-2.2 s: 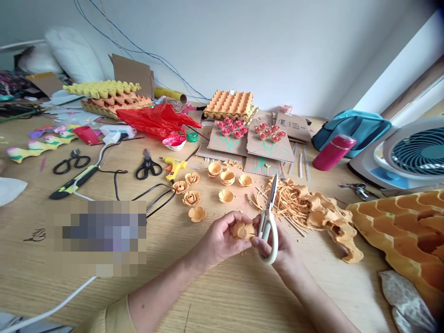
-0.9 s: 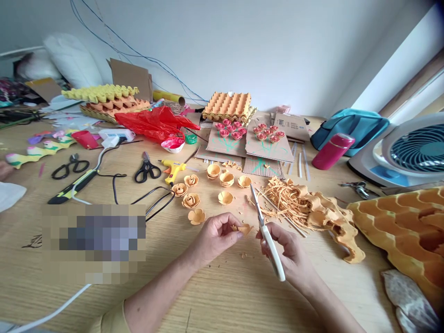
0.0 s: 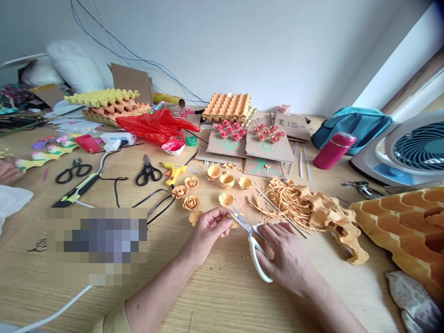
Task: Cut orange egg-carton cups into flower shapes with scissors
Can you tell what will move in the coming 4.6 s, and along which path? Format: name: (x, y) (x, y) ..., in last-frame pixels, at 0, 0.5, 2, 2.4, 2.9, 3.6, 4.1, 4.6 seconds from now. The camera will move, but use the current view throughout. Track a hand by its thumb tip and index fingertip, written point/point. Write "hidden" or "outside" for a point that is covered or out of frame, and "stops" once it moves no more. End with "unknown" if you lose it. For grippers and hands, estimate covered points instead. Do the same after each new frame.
white-handled scissors: (253, 238) (252, 239) (253, 244) (253, 245) (267, 231) (268, 228) (267, 235) (270, 240)
orange egg-carton cup: (234, 220) (237, 225) (238, 225) (237, 227) (248, 248) (250, 252) (251, 278) (268, 297)
left hand: (234, 220)/(234, 219) (239, 225)/(239, 226) (241, 228)/(241, 229) (240, 230)/(240, 231) (251, 249)/(249, 248) (249, 246)/(252, 239) (245, 231)/(255, 245) (250, 238)/(258, 255)
right hand: (254, 247)/(261, 247) (253, 250)/(256, 242) (253, 255)/(259, 249) (254, 259)/(261, 253) (260, 242)/(267, 245) (254, 250)/(256, 239) (265, 268)/(254, 248) (278, 284)/(257, 261)

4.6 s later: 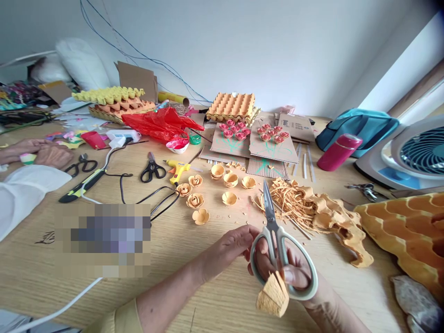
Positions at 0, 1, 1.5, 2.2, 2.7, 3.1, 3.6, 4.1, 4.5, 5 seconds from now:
white-handled scissors: (275, 239) (273, 238) (271, 237) (269, 239) (272, 237) (288, 221) (286, 222) (280, 226) (265, 237) (253, 240)
orange egg-carton cup: (273, 295) (275, 297) (270, 292) (265, 293) (267, 289) (255, 235) (255, 231) (252, 230) (235, 213) (232, 212)
left hand: (255, 236)/(262, 254) (251, 234)/(261, 257) (251, 233)/(259, 253) (250, 232)/(257, 253) (248, 229)/(256, 248) (260, 244)/(257, 231) (257, 243)/(256, 233) (253, 241)/(258, 233) (236, 218)/(231, 222) (234, 216)/(229, 223)
right hand: (283, 282)/(261, 260) (283, 279)/(259, 256) (281, 278)/(256, 253) (277, 275)/(260, 255) (278, 270)/(261, 251) (266, 236)/(271, 225) (260, 238)/(267, 227) (256, 241)/(263, 229) (254, 247)/(261, 243) (245, 254)/(259, 255)

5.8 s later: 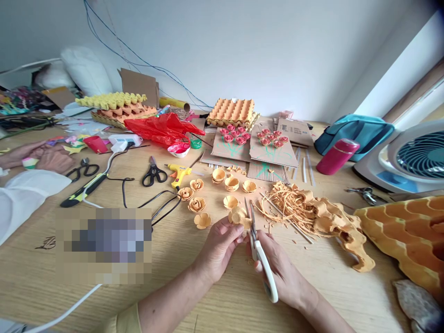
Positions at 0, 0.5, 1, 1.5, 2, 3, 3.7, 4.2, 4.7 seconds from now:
white-handled scissors: (257, 246) (259, 247) (258, 246) (258, 248) (267, 235) (268, 246) (266, 240) (258, 243) (258, 243)
orange egg-carton cup: (239, 217) (239, 218) (236, 216) (235, 215) (241, 220) (246, 231) (243, 227) (237, 221) (243, 227)
left hand: (245, 226)/(241, 236) (244, 226)/(243, 234) (242, 224)/(239, 230) (238, 222)/(235, 227) (245, 227)/(244, 227) (246, 230)/(251, 218) (245, 226)/(241, 225) (239, 221)/(238, 219) (247, 226)/(247, 228)
right hand: (254, 262)/(252, 260) (254, 258)/(255, 260) (253, 258)/(261, 264) (254, 258)/(257, 265) (257, 247)/(260, 248) (275, 239)/(263, 265) (261, 248)/(269, 257) (260, 250)/(266, 252) (259, 252)/(264, 249)

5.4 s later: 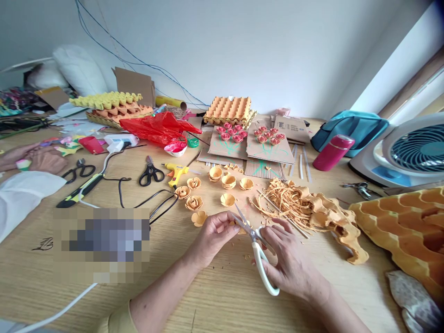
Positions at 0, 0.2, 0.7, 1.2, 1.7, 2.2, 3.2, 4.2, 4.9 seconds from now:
white-handled scissors: (256, 244) (256, 245) (256, 246) (260, 239) (268, 223) (276, 217) (254, 240) stops
orange egg-carton cup: (239, 225) (239, 225) (235, 224) (237, 226) (243, 247) (249, 231) (232, 208) (234, 214) (233, 214)
left hand: (243, 226)/(245, 227) (244, 226)/(245, 228) (238, 229)/(240, 231) (238, 225)/(237, 223) (251, 251)/(246, 235) (254, 245)/(251, 218) (233, 217)/(231, 217) (241, 223)/(238, 229) (239, 223)/(235, 228)
right hand: (256, 255)/(263, 253) (257, 256)/(264, 256) (256, 259)/(265, 260) (257, 244)/(269, 255) (255, 244)/(256, 227) (260, 235)/(262, 225) (246, 250)/(254, 254) (245, 255)/(248, 257) (246, 254)/(251, 259)

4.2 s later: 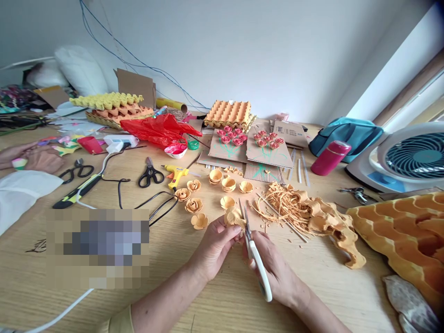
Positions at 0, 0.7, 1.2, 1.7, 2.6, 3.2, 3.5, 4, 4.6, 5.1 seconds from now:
white-handled scissors: (252, 246) (253, 247) (253, 245) (280, 247) (286, 253) (284, 250) (288, 254) (296, 237) (274, 231) (267, 231)
orange egg-carton cup: (234, 217) (234, 217) (232, 212) (250, 241) (250, 251) (249, 251) (251, 253) (243, 238) (249, 251) (244, 238)
left hand: (241, 227)/(238, 232) (240, 227)/(235, 231) (236, 224)/(237, 223) (253, 257)/(264, 254) (251, 272)/(259, 260) (250, 274)/(259, 261) (250, 273)/(260, 261) (241, 254)/(246, 248) (251, 250)/(250, 246) (248, 242)/(244, 237)
right hand: (246, 258)/(248, 261) (247, 258)/(251, 263) (251, 256)/(255, 265) (299, 242)/(274, 276) (309, 243)/(293, 284) (305, 241)/(292, 281) (306, 243)/(299, 288) (309, 238)/(287, 260) (256, 260)/(260, 244) (254, 250)/(261, 245)

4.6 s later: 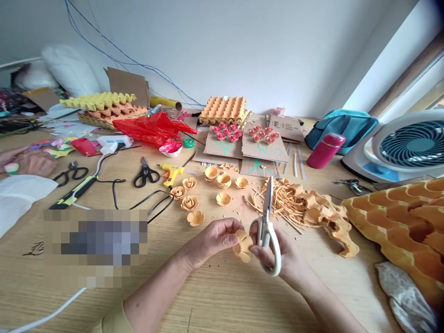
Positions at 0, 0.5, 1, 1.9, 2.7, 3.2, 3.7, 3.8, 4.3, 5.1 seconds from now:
white-handled scissors: (267, 225) (261, 225) (248, 235) (247, 238) (248, 242) (247, 242) (256, 228) (261, 221) (261, 219) (257, 229)
orange egg-carton cup: (243, 245) (239, 233) (228, 216) (234, 222) (231, 221) (228, 221) (231, 229) (234, 234) (238, 241) (232, 216)
left hand: (243, 243)/(244, 240) (242, 236)/(239, 232) (231, 215)/(229, 213) (237, 222)/(236, 222) (236, 224)/(236, 223) (233, 225)/(233, 222) (235, 229)/(235, 219) (238, 235)/(238, 220) (247, 259)/(249, 222) (237, 224)/(231, 204)
right hand: (249, 253)/(254, 238) (249, 244)/(256, 238) (247, 248)/(258, 248) (247, 250)/(253, 246) (248, 255)/(258, 254) (246, 254)/(258, 257) (249, 240)/(252, 240) (249, 239)/(251, 230) (246, 241)/(251, 228) (246, 241)/(250, 240)

